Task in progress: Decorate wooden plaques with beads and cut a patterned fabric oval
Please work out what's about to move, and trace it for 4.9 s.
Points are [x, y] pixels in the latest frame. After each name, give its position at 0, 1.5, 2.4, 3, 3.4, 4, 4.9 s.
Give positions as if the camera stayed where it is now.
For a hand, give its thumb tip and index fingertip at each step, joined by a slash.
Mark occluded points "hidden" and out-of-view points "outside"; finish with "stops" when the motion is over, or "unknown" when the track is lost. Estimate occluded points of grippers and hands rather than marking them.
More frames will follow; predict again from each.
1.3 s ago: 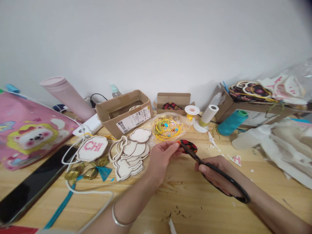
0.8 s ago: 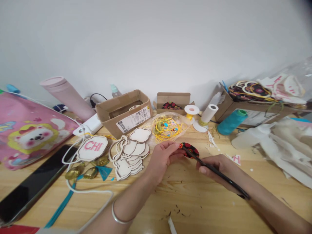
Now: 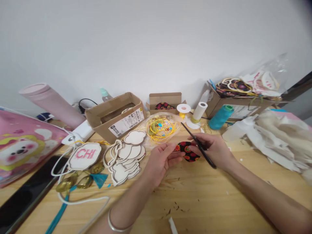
large black scissors: [200, 147] [200, 163] [199, 163] [198, 162] stops
black and red patterned fabric oval: [188, 151] [180, 137] [188, 140] [189, 142] [191, 144] [187, 139] [184, 140]
small orange bead ornament: hidden [172, 137] [178, 146] [179, 148] [180, 149] [180, 148] hidden
left hand: [179, 145]/[179, 147] [169, 138]/[170, 138] [177, 143]/[180, 142] [179, 143]/[183, 143] [180, 145]/[186, 143] [181, 145]/[184, 148] [178, 144]/[179, 148]
right hand: [185, 149]/[186, 143] [188, 157]/[189, 174] [185, 156]/[189, 171] [184, 157]/[194, 171] [183, 157]/[190, 170] [182, 160]/[195, 173] [180, 166]/[187, 171]

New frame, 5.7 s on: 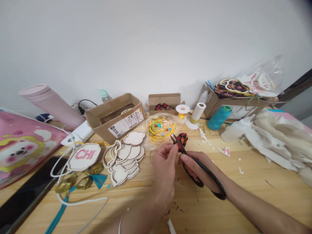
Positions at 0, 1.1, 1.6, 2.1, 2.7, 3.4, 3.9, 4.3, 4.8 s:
large black scissors: [193, 161] [194, 162] [200, 163] [205, 159] [211, 154] [208, 151] [207, 155] [207, 162] [206, 162]
black and red patterned fabric oval: [182, 140] [181, 139] [181, 144] [183, 141] [192, 182] [190, 169] [185, 150] [177, 141] [180, 147]
small orange bead ornament: hidden hidden hidden hidden [191, 162] [190, 154] [180, 146] [176, 143] [177, 144]
left hand: [177, 145]/[179, 148] [178, 146]/[180, 148] [181, 145]/[182, 149] [178, 142]/[176, 145] [196, 157]/[189, 162] [195, 156]/[191, 159] [182, 145]/[180, 148] [179, 143]/[177, 145] [180, 144]/[180, 147]
right hand: [180, 154]/[181, 167] [182, 153]/[184, 169] [185, 156]/[194, 169] unknown

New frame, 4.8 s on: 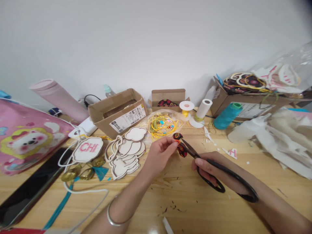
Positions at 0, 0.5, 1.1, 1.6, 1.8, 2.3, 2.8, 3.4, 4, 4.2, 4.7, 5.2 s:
large black scissors: [208, 164] [205, 166] [205, 164] [205, 163] [205, 164] [206, 164] [207, 165] [205, 163] [200, 163] [200, 163] [204, 153] [207, 150]
small orange bead ornament: [178, 142] [179, 145] [182, 147] [182, 147] [182, 147] [182, 147] [182, 147] [181, 146] [180, 144] [180, 143] [183, 149] [190, 157]
left hand: [181, 142]/[181, 145] [181, 142]/[180, 146] [184, 143]/[183, 147] [184, 144]/[184, 148] [185, 143]/[184, 148] [184, 144]/[184, 148] [185, 144]/[184, 148] [184, 144]/[184, 148] [182, 144]/[183, 148] [182, 143]/[184, 148] [185, 150]/[184, 154] [190, 155]/[189, 160]
right hand: [194, 159]/[197, 174] [187, 161]/[199, 171] [187, 158]/[202, 168] [187, 158]/[202, 168] [188, 158]/[202, 169] [187, 159]/[206, 169] [188, 160]/[205, 170] [187, 159]/[200, 170] [187, 156]/[190, 171] [186, 155]/[189, 171] [188, 150]/[191, 151] [189, 154]/[194, 146]

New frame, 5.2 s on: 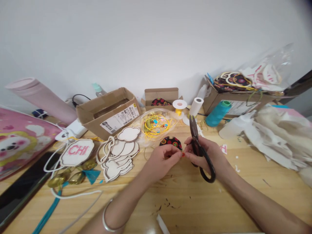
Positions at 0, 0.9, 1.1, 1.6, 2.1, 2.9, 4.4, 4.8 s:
large black scissors: [198, 148] [200, 160] [199, 161] [198, 161] [198, 161] [198, 160] [195, 160] [191, 160]
small orange bead ornament: [183, 155] [175, 148] [175, 149] [176, 149] [176, 149] [177, 150] [176, 150] [175, 146]
left hand: [183, 153]/[182, 158] [175, 146]/[176, 150] [175, 145]/[177, 150] [176, 146]/[178, 152] [176, 148]/[177, 154] [177, 148]/[177, 153] [178, 145]/[176, 149] [177, 145]/[177, 149]
right hand: [181, 152]/[186, 144] [184, 162]/[181, 157] [184, 163]/[181, 164] [183, 164]/[186, 167] [183, 165]/[188, 169] [183, 164]/[191, 169] [179, 162]/[184, 166] [181, 159]/[185, 165]

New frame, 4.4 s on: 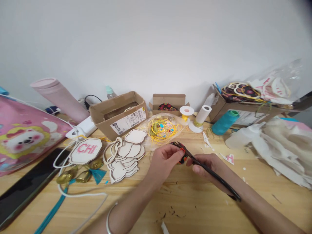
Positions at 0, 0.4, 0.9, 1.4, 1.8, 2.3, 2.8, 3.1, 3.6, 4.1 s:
large black scissors: [204, 168] [201, 167] [199, 166] [206, 159] [207, 156] [205, 167] [204, 169] [204, 168] [203, 168] [206, 159]
small orange bead ornament: [185, 155] [183, 151] [182, 151] [184, 154] [191, 162] [186, 155] [185, 154] [186, 154] [185, 154] [187, 156]
left hand: [187, 151]/[184, 154] [185, 151]/[185, 154] [186, 151]/[185, 157] [188, 155]/[186, 160] [192, 161]/[191, 168] [186, 152]/[186, 158] [187, 152]/[186, 158] [186, 152]/[187, 160] [186, 152]/[186, 159] [189, 157]/[187, 162]
right hand: [189, 168]/[191, 172] [191, 165]/[193, 172] [191, 164]/[189, 173] [190, 156]/[190, 156] [188, 159]/[192, 152] [192, 169]/[185, 162] [190, 169]/[187, 172] [191, 170]/[190, 174] [188, 168]/[191, 175] [191, 158]/[190, 157]

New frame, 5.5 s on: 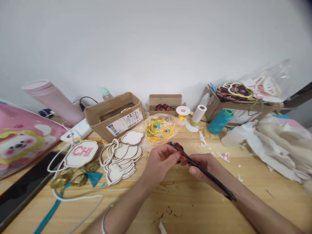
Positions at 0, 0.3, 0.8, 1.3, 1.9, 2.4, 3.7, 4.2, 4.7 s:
large black scissors: [200, 169] [200, 168] [208, 152] [209, 154] [210, 149] [208, 148] [205, 148] [205, 150] [204, 165]
black and red patterned fabric oval: [176, 151] [176, 152] [174, 153] [174, 153] [177, 153] [188, 150] [181, 161] [179, 156] [174, 154]
small orange bead ornament: [181, 155] [181, 155] [168, 140] [161, 129] hidden hidden hidden hidden hidden
left hand: [184, 153]/[180, 157] [183, 153]/[180, 157] [169, 139]/[168, 143] [159, 128]/[159, 130] [175, 154]/[175, 154] [184, 153]/[181, 137] [186, 152]/[186, 153] [186, 151]/[183, 147] [181, 148]/[179, 146]
right hand: [185, 170]/[185, 174] [186, 166]/[185, 170] [198, 146]/[192, 150] [199, 148]/[192, 153] [196, 145]/[195, 147] [192, 151]/[194, 144] [189, 151]/[191, 144] [190, 150]/[191, 145] [186, 166]/[183, 157]

